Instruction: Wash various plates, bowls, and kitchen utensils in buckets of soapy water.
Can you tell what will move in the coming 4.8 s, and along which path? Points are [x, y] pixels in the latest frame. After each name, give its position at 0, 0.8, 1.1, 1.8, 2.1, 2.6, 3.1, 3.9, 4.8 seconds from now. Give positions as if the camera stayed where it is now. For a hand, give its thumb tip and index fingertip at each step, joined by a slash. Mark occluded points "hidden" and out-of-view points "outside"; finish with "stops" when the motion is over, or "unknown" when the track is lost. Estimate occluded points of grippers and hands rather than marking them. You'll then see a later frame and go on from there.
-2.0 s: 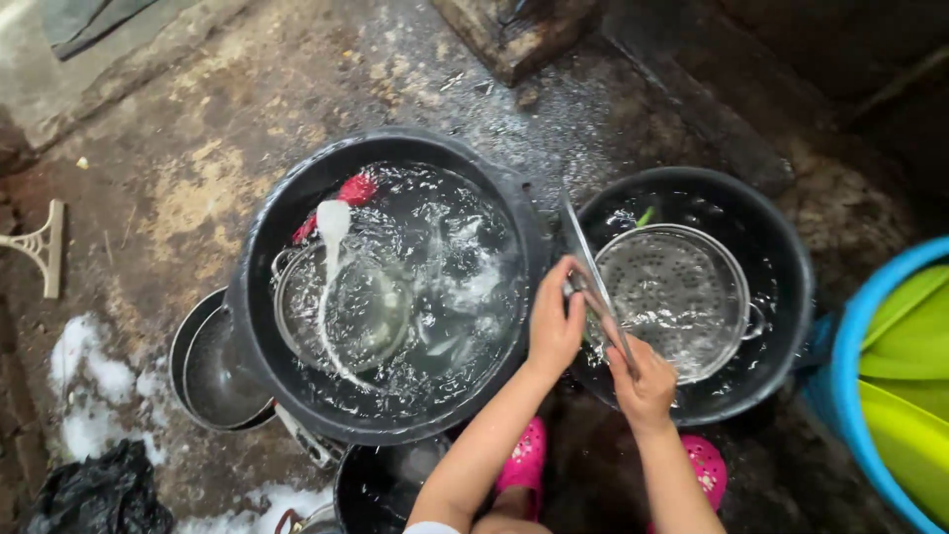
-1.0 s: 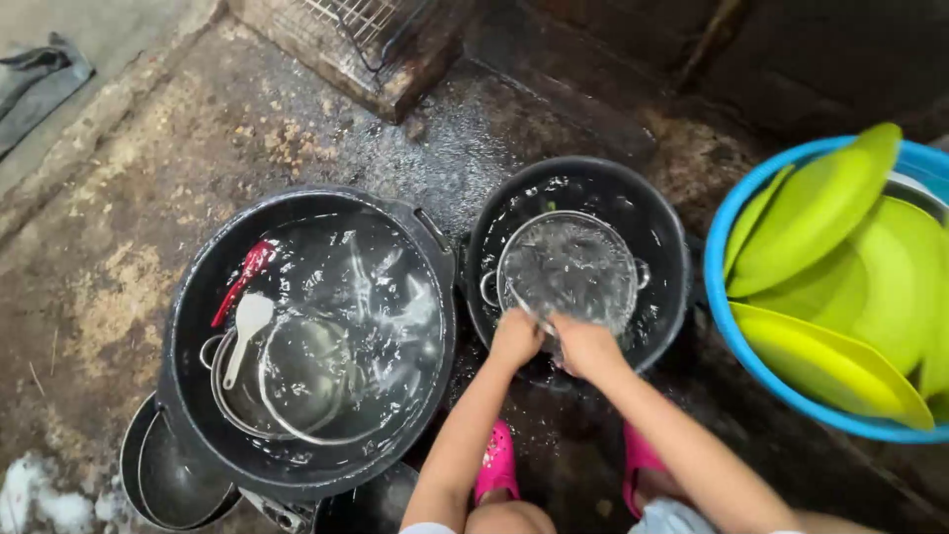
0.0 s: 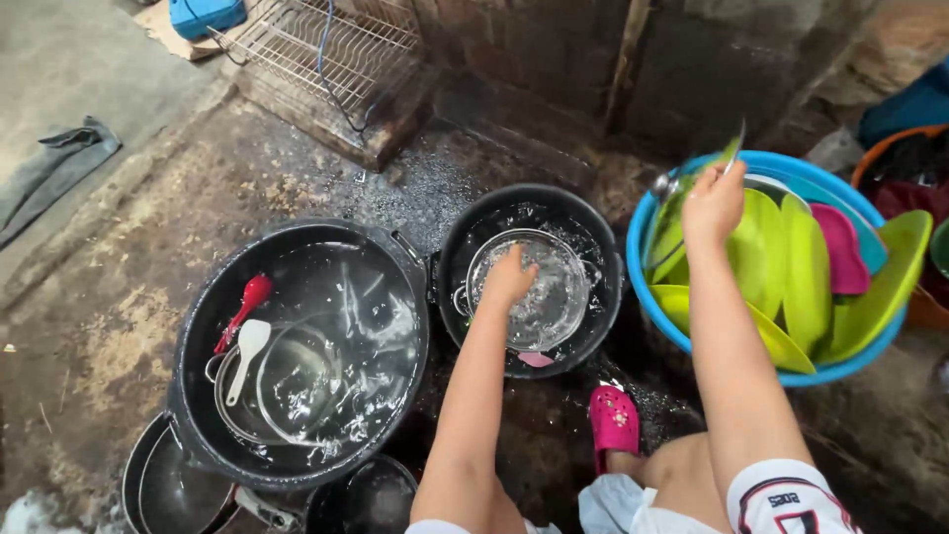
small glass pot lid: [694, 200] [662, 231] stops
perforated steel steamer: [528, 289] [527, 301] [527, 303] [540, 252] [565, 194] [688, 158] [784, 168] [753, 191] [753, 191]
green plastic ladle: [511, 239] [511, 239] [511, 239] [511, 239] [511, 239] [511, 239] [511, 239] [511, 239] [517, 297]
peach slotted turner with wooden handle: hidden hidden hidden hidden [535, 339] [535, 339] [538, 258] [505, 285] [496, 331]
left hand: [537, 267]/[523, 245] [490, 327]/[451, 317] [478, 320]/[463, 317] [493, 305]/[511, 303] [477, 253]/[498, 263] [530, 242]/[514, 232] [542, 247]/[520, 235] [506, 287]/[486, 287] [555, 374]/[542, 348]
right hand: [710, 167]/[720, 164] [530, 367]/[538, 355] [519, 367]/[522, 370] [602, 236]/[585, 244] [674, 199]/[646, 192] [784, 202]/[760, 174] [850, 186]/[831, 164] [622, 211]/[631, 177] [526, 288]/[518, 283]

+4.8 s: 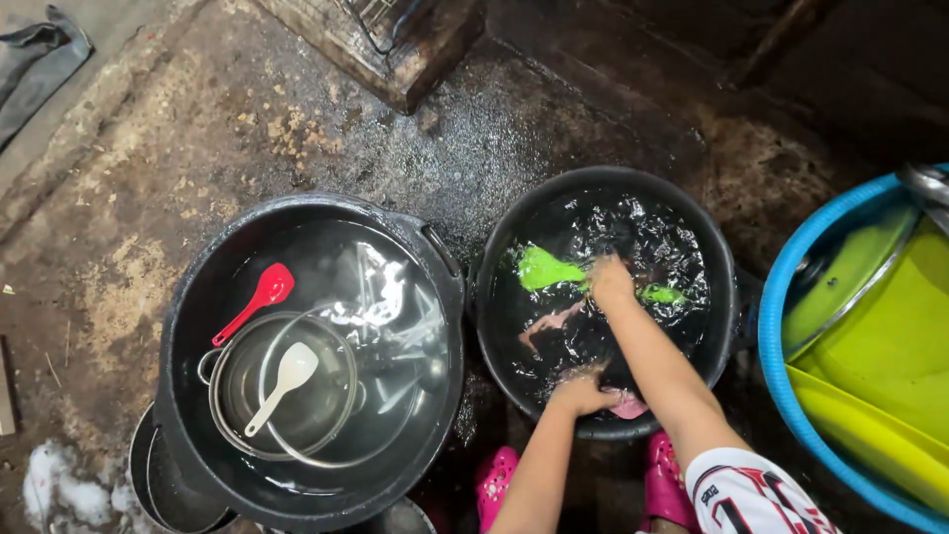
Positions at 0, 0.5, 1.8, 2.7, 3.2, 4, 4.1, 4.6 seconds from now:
green plastic ladle: [578, 277] [570, 321] outside outside outside outside outside outside
pink silicone spatula: [624, 403] [620, 400] outside outside outside outside outside outside
peach slotted turner with wooden handle: [552, 323] [556, 347] outside outside outside outside outside outside
lime green plastic plate: [890, 334] [890, 334] [890, 334] [890, 334] [943, 294] outside outside outside
left hand: [625, 400]/[607, 355] [616, 369]/[600, 376] [850, 426]/[830, 394] outside [942, 368]/outside [927, 357]/outside [914, 363]/outside [912, 365]/outside
right hand: [596, 277]/[584, 266] [600, 377]/[607, 372] outside outside outside outside outside outside

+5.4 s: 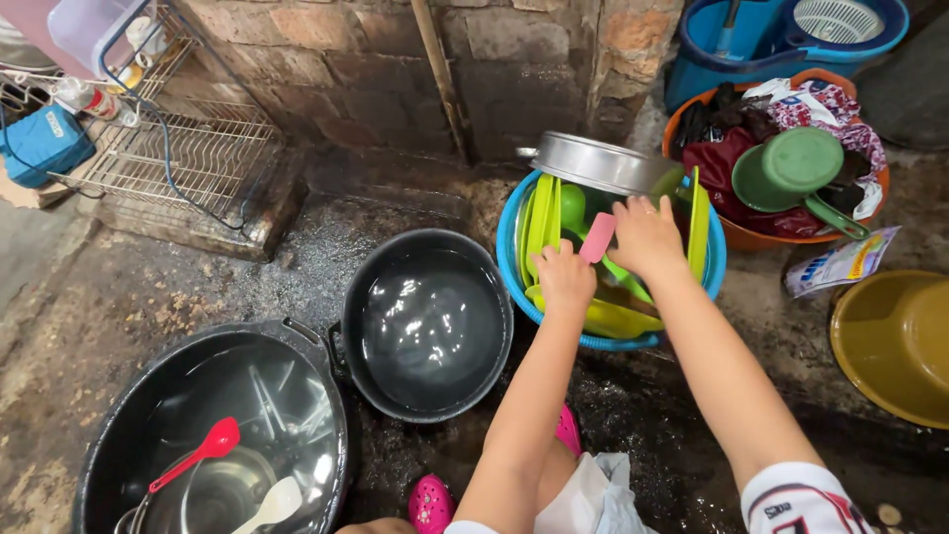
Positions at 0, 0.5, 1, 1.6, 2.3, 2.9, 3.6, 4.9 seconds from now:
perforated steel steamer: [608, 165] [608, 165] [604, 161] [638, 199] stops
pink silicone spatula: [598, 237] [620, 227] hidden hidden hidden hidden hidden hidden
lime green plastic plate: [698, 225] [698, 225] [698, 225] [698, 225] [749, 446] [741, 459] [737, 464] [694, 223]
left hand: [587, 268]/[573, 265] [605, 262]/[572, 255] [591, 272]/[574, 264] [589, 270]/[581, 253] [604, 288]/[612, 247] [763, 406]/[764, 364] [687, 420]/[674, 402] [692, 336]/[671, 299]
right hand: [611, 251]/[617, 203] [637, 221]/[642, 197] [598, 198]/[613, 157] [625, 261]/[672, 221] [761, 386]/[784, 372] [726, 470]/[726, 460] [714, 497]/[713, 497] [680, 278]/[724, 263]

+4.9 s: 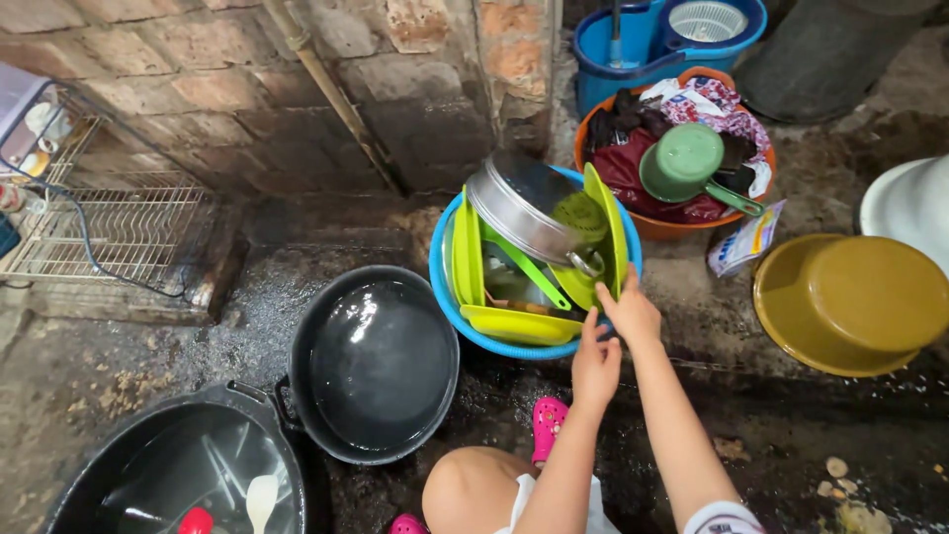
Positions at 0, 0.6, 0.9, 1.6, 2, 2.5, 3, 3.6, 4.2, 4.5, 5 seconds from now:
red rice spoon: [194, 521] [194, 521] [194, 521] [194, 521] [194, 521] outside outside [314, 398] [350, 398] [381, 374] [438, 330]
white rice spoon: [261, 501] [261, 501] [261, 501] [261, 501] [247, 526] outside outside [270, 433] [337, 414] [379, 386] [433, 351]
large glass pot lid: hidden outside outside outside outside outside outside [243, 420] [314, 388] [374, 413] [372, 402]
steel pot with two handles: outside outside outside outside outside outside outside outside outside [188, 490] [354, 402]
left hand: [615, 341]/[591, 309] [524, 325]/[514, 306] [393, 391]/[372, 378] outside outside outside outside outside outside outside [375, 441]/[362, 449]
right hand: [598, 286]/[637, 263] [530, 294]/[531, 276] [366, 371]/[361, 368] [289, 516]/[253, 515] outside outside outside [283, 414]/[302, 411] [343, 417]/[344, 407] [372, 399]/[382, 390] [424, 343]/[418, 350]

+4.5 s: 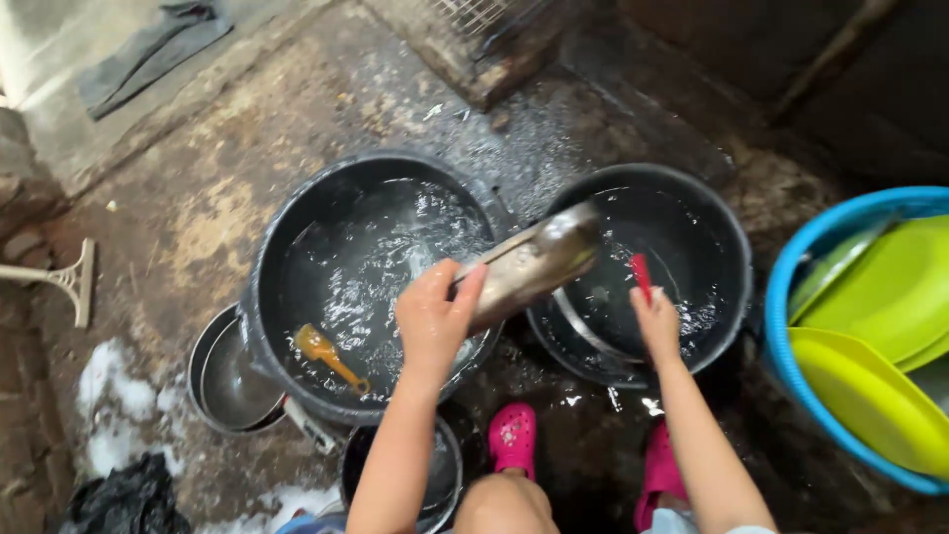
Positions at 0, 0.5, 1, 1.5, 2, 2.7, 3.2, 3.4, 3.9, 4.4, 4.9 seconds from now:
red rice spoon: [641, 276] [717, 282] [654, 310] [664, 267] [752, 226] [888, 213] outside outside outside outside outside
white rice spoon: [669, 300] [715, 307] [696, 276] [678, 244] [767, 232] outside outside outside outside outside outside
large glass pot lid: [611, 304] [620, 293] [630, 283] stops
steel pot with two handles: [526, 267] [610, 278] [582, 278] [632, 263] [655, 227] [675, 225] outside outside outside outside outside
left hand: [479, 270]/[461, 279] [623, 340]/[606, 335] [559, 332]/[584, 307] [605, 255]/[609, 256] [535, 163]/[556, 171] [546, 171]/[567, 175] [716, 202]/[738, 192] [770, 202]/[797, 193] [930, 264]/[894, 248] [879, 319]/[862, 311] [942, 329]/outside
right hand: [623, 294]/[633, 292] [699, 284]/[681, 282] [632, 312]/[623, 316] [661, 254]/[655, 240] [753, 219]/[752, 217] [898, 266]/[915, 249] outside outside outside outside outside

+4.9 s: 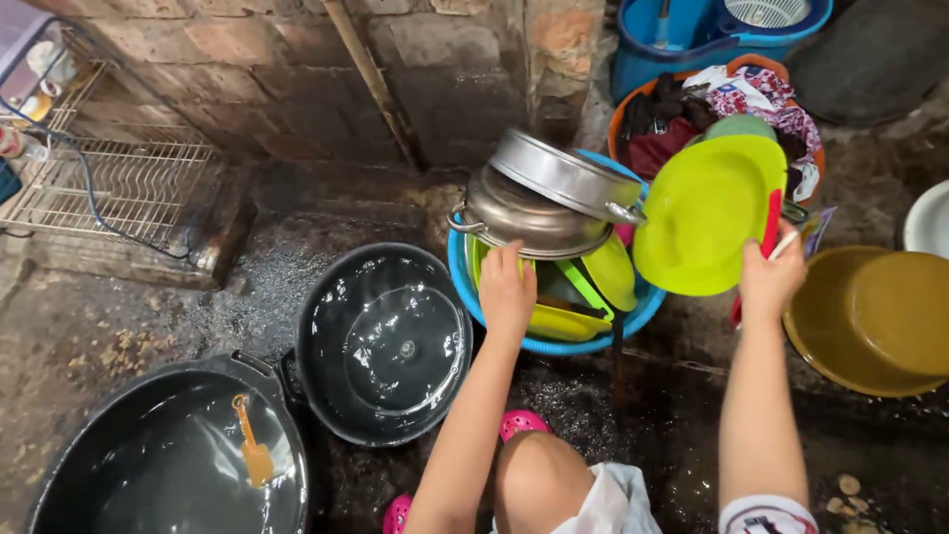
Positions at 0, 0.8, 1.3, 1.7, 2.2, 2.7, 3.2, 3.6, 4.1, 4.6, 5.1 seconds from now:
black utensil with wooden handle: [618, 356] [618, 356] [618, 356] [618, 356] [618, 356] [618, 356] [618, 356] [568, 394] [543, 420] [581, 400] [681, 304]
lime green plastic plate: [709, 215] [653, 232] [692, 226] [651, 229] [396, 276] [439, 208] [463, 234] [453, 224] stops
red rice spoon: [767, 237] [613, 267] [684, 262] [705, 395] [447, 262] [710, 242] [642, 261] stops
white rice spoon: [783, 245] [647, 298] [702, 270] [738, 405] [525, 171] [731, 261] [643, 281] stops
left hand: [527, 265]/[519, 242] [574, 273]/[578, 223] [552, 316]/[545, 307] [464, 302]/[464, 294] [398, 316]/[381, 282] [462, 258]/[439, 221] [487, 296]/[443, 264] [478, 315]/[424, 292] [440, 371]/[393, 352] [475, 362]/[435, 344] [462, 372]/[424, 359]
right hand: [754, 239]/[773, 220] [624, 288]/[661, 235] [685, 278]/[735, 226] [681, 354]/[711, 323] [457, 253]/[433, 259] [721, 218]/[727, 214] [663, 256]/[687, 237] [607, 402]/[608, 385] [565, 421]/[563, 415] [603, 421]/[611, 401] [689, 293]/[685, 280]

